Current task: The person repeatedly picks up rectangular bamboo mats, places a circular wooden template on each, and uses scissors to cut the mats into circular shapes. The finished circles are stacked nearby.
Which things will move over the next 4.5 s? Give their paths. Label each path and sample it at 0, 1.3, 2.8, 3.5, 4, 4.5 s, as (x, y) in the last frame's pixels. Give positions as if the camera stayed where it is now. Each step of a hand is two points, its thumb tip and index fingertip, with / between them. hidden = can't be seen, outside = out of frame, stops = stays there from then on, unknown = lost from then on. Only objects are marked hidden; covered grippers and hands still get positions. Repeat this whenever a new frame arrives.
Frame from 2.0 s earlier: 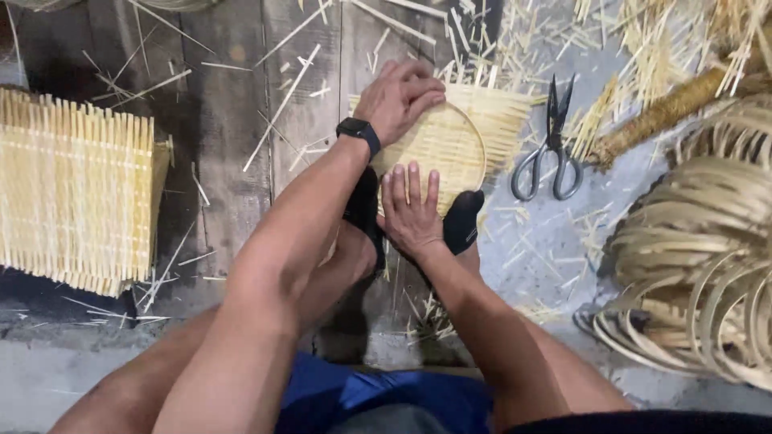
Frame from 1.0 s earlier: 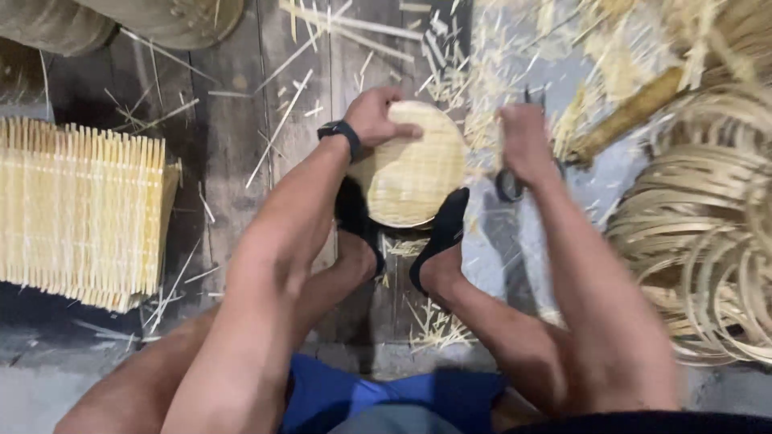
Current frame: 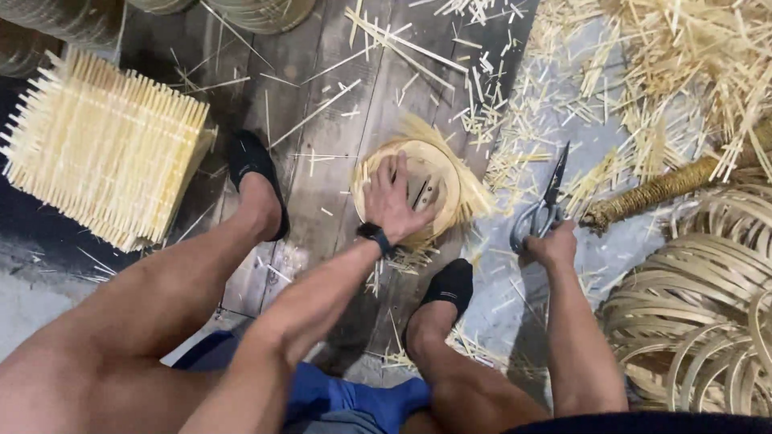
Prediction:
metal scissors: (549, 203) (504, 216) (505, 207) (495, 194) (492, 197) (494, 201)
round wooden template with handle: (413, 187) (433, 198) (436, 195) (432, 191) (432, 197) (428, 200)
woven bamboo mat with hoop rim: (420, 189) (434, 203) (433, 194) (424, 188) (429, 194) (426, 197)
left hand: (437, 206)/(400, 147) (438, 235)/(452, 172) (434, 221)/(465, 176) (453, 216)/(421, 158) (434, 228)/(437, 164) (425, 236)/(447, 174)
right hand: (531, 237)/(558, 226) (505, 228)/(525, 225) (511, 219)/(527, 218) (497, 215)/(524, 208) stops

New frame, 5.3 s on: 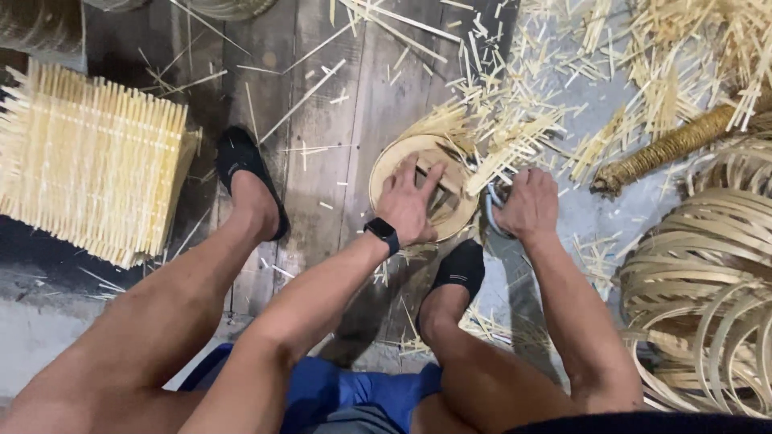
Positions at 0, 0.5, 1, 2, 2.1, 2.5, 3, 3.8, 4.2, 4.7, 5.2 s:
metal scissors: (492, 190) (492, 190) (498, 198) (546, 176) stops
round wooden template with handle: (423, 188) (423, 193) (421, 196) (426, 207) (429, 206) (430, 202) (430, 207) (435, 186) (452, 198) (455, 206) (547, 224)
woven bamboo mat with hoop rim: (423, 186) (423, 191) (421, 196) (426, 204) (429, 203) (430, 199) (430, 204) (435, 186) (454, 173) (461, 179) (397, 160)
left hand: (430, 232)/(438, 158) (420, 205)/(455, 176) (422, 209)/(450, 202) (422, 151)/(412, 140) (426, 150)/(419, 148) (430, 147)/(427, 145) (391, 183)/(385, 178) (410, 228)/(415, 219) (400, 208)/(405, 182) (446, 185)/(446, 166) (342, 168)/(354, 162)
right hand: (500, 197)/(522, 184) (501, 197)/(525, 192) (510, 208)/(529, 192) (485, 206)/(488, 201) (479, 200)/(479, 202) (476, 192)/(475, 194) (479, 221)/(477, 218) (466, 226)/(461, 231) (480, 217)/(482, 196) (459, 220)/(473, 191) (527, 243)/(580, 215)

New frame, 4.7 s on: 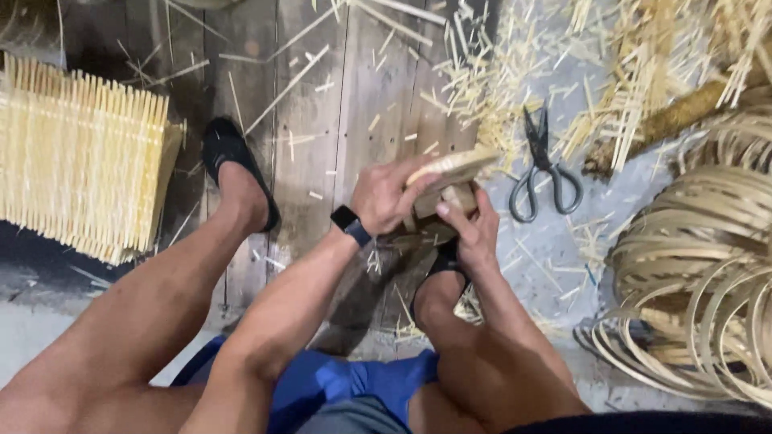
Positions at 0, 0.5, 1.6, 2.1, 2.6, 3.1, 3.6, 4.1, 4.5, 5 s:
round wooden template with handle: (444, 193) (539, 209) (543, 219) (545, 220) (551, 189) (440, 161) (441, 139) (407, 117) hidden hidden
woven bamboo mat with hoop rim: (449, 165) (386, 147) hidden hidden hidden hidden hidden hidden hidden hidden
woven bamboo mat: (80, 157) (80, 157) (80, 157) (80, 157) (80, 157) (80, 157) (64, 157) outside (401, 136) (418, 135)
left hand: (432, 171)/(432, 151) (330, 158)/(342, 151) unknown
right hand: (447, 207)/(462, 177) (519, 229)/(572, 199) (523, 225)/(573, 201) (528, 257)/(528, 226) (551, 196)/(565, 154) (495, 165)/(469, 146) (487, 170)/(476, 160) (491, 162)/(483, 156) (479, 173)/(490, 160) (474, 176)/(483, 168)

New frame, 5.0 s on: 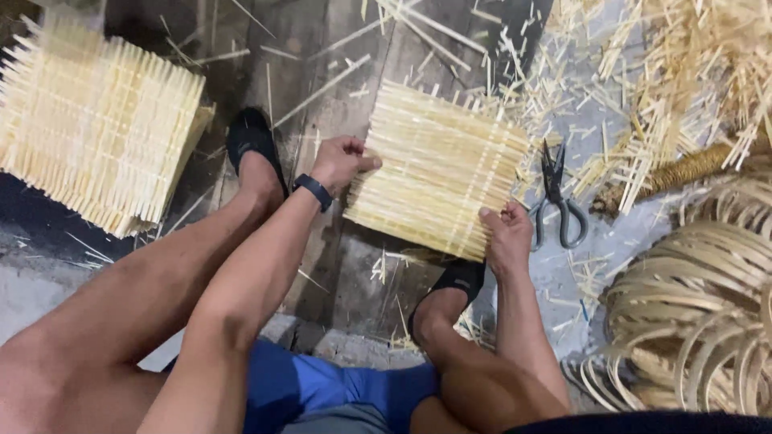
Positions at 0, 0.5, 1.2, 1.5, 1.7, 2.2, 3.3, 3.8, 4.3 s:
thin bamboo hoop: hidden hidden outside (689, 259) (541, 222) (489, 196) (432, 167) (436, 175) (433, 186)
left hand: (377, 162)/(367, 154) (376, 160)/(367, 149) (362, 114)/(343, 86) (494, 164)/(493, 96) (475, 119)/(483, 150) (412, 116)/(399, 149) (375, 150)/(369, 141) (380, 159)/(371, 149) (417, 138)/(416, 116)
right hand: (484, 213)/(493, 207) (538, 220)/(552, 213) outside outside (692, 187)/(661, 202) (595, 149)/(585, 182) (489, 182)/(493, 180) (493, 189)/(497, 185) (444, 207)/(470, 181)

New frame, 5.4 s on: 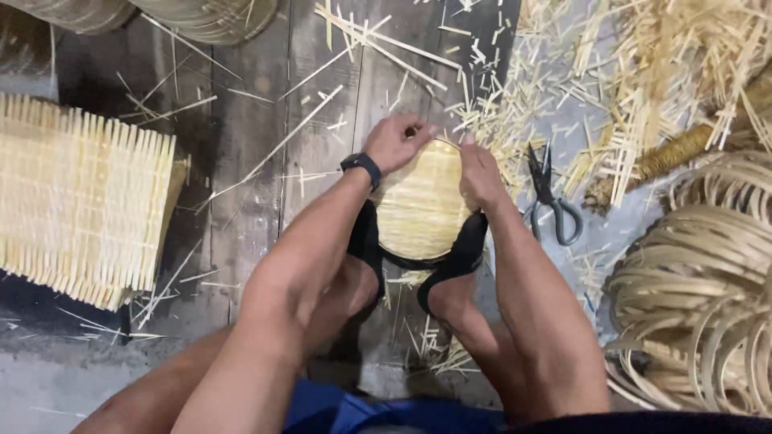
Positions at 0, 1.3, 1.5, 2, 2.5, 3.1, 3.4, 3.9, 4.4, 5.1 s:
metal scissors: (545, 197) (530, 240) (512, 262) (504, 239) (499, 230) (506, 228) (499, 228) (502, 224) (506, 221) (496, 211)
round wooden template with handle: hidden (427, 216) (427, 199) (440, 208) (448, 225) (440, 227) (438, 228) (435, 220) (431, 217) (431, 212)
woven bamboo mat: (422, 203) (439, 218) (438, 199) (447, 206) (452, 225) (443, 228) (441, 229) (438, 221) (431, 217) (430, 212)
left hand: (437, 133)/(424, 130) (441, 247)/(423, 187) (450, 223)/(420, 170) (463, 234)/(430, 179) (462, 254)/(456, 190) (438, 256)/(469, 200) (434, 250)/(472, 204) (445, 240)/(451, 184) (435, 234)/(465, 199) (454, 243)/(448, 202)
right hand: (465, 144)/(463, 157) (530, 283)/(530, 271) (501, 292)/(519, 292) (513, 259)/(528, 252) (513, 250)/(535, 241) (520, 241)/(531, 234) (509, 233)/(526, 228) (510, 226)/(527, 218) (515, 226)/(532, 220) (505, 235)/(526, 224)

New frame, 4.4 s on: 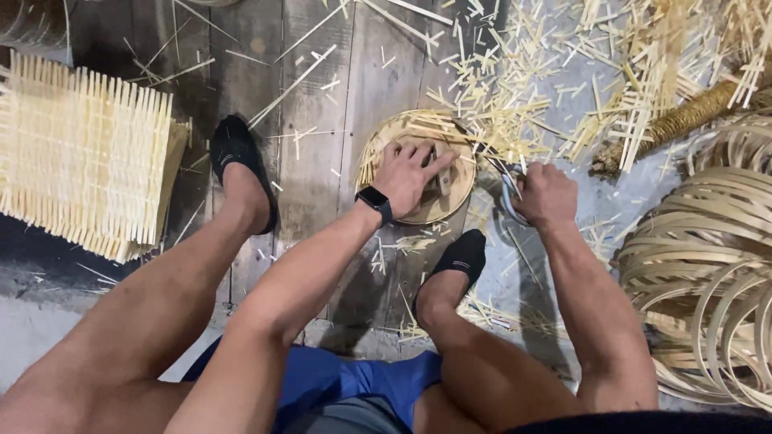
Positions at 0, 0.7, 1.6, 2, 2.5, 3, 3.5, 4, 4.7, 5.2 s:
metal scissors: (504, 177) (492, 165) (486, 169) (492, 167) (496, 177) (497, 179) (551, 171) stops
round wooden template with handle: (420, 170) (421, 166) (421, 181) (420, 174) (420, 177) (420, 180) (424, 181) (427, 190) (425, 194) (438, 184)
woven bamboo mat: (417, 169) (418, 165) (421, 179) (420, 173) (420, 177) (420, 180) (424, 178) (427, 187) (424, 192) (438, 184)
left hand: (424, 188)/(454, 150) (444, 197)/(438, 155) (431, 216)/(432, 146) (440, 211)/(437, 143) (419, 200)/(452, 166) (421, 196)/(453, 188) (435, 129)/(424, 111) (444, 133)/(434, 129) (382, 174)/(370, 172) (397, 212)/(401, 208)
right hand: (513, 181)/(531, 175) (502, 190)/(524, 178) (496, 191)/(522, 178) (501, 189)/(525, 181) (503, 190)/(527, 186) (509, 189)/(525, 186) (528, 204)/(559, 188) (477, 187)/(477, 191) (479, 207)/(475, 208) (465, 224)/(457, 226)

